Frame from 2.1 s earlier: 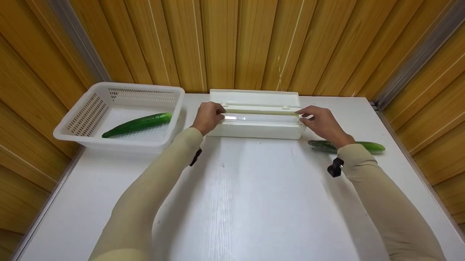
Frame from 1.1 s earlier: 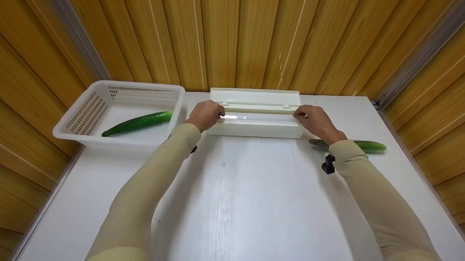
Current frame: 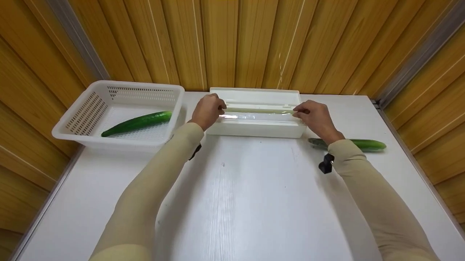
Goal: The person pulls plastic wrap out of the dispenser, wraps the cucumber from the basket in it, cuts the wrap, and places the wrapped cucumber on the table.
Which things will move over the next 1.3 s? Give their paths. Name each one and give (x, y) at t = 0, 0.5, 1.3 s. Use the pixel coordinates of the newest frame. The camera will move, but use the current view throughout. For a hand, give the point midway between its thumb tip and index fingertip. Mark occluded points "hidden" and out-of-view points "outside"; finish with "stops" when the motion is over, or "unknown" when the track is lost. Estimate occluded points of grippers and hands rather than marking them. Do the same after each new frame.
clear plastic wrap sheet: (259, 115) (259, 113) (259, 106)
left hand: (228, 112) (227, 108) (226, 95)
right hand: (299, 115) (303, 109) (311, 98)

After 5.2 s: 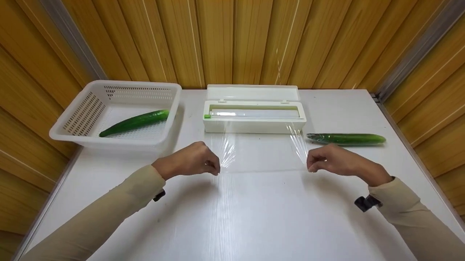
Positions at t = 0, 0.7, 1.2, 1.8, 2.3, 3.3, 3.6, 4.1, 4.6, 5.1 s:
clear plastic wrap sheet: (261, 145) (259, 149) (258, 150) (258, 150) stops
left hand: (222, 177) (221, 183) (222, 184) (223, 183) (224, 185) (209, 148) (186, 122) (158, 104) (140, 104) (136, 118)
right hand: (313, 174) (303, 183) (301, 183) (297, 170) stops

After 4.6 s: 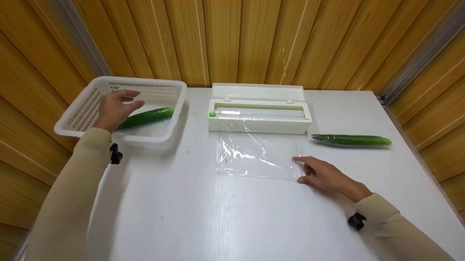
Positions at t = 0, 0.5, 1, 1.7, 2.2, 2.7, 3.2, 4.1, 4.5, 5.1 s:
green cucumber: (139, 119) (139, 119) (140, 119) (141, 121) (140, 117) (139, 111) (138, 107) (152, 100) (167, 99) (196, 107)
left hand: (145, 101) (140, 115) (139, 123) (141, 125) (141, 119) (138, 114) (138, 111) (152, 104) (166, 104) (192, 111)

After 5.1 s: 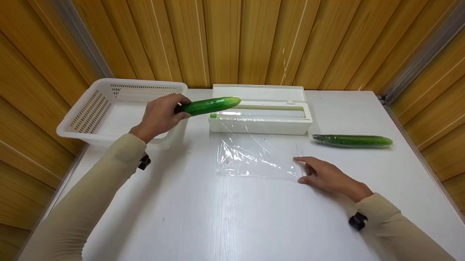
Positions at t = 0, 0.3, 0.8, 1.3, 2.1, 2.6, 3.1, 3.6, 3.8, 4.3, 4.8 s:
green cucumber: (197, 108) (207, 114) (223, 123) (250, 143) (264, 158) stops
left hand: (193, 112) (204, 118) (219, 126) (244, 145) (258, 160) stops
right hand: (300, 173) (300, 173) (300, 172) (300, 172) (301, 172) (300, 171) (304, 181) (309, 172) (309, 165) (303, 163) (301, 158)

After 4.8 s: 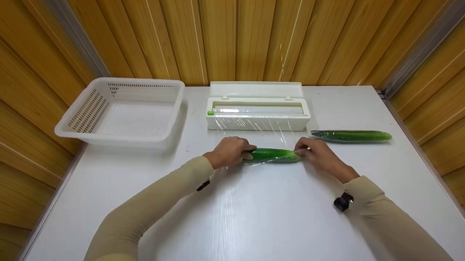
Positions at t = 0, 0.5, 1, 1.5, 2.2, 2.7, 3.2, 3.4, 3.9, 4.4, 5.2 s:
left hand: (258, 155) (259, 155) (258, 155) (251, 155) (228, 174) (224, 164) (229, 160) (228, 157) (226, 151) (229, 152) (231, 154)

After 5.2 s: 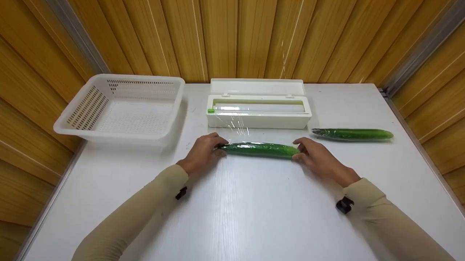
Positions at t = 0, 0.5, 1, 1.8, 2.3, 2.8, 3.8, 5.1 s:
left hand: (232, 152) (231, 150) (232, 150) (233, 148) (232, 145) (231, 144) (231, 142) (230, 145)

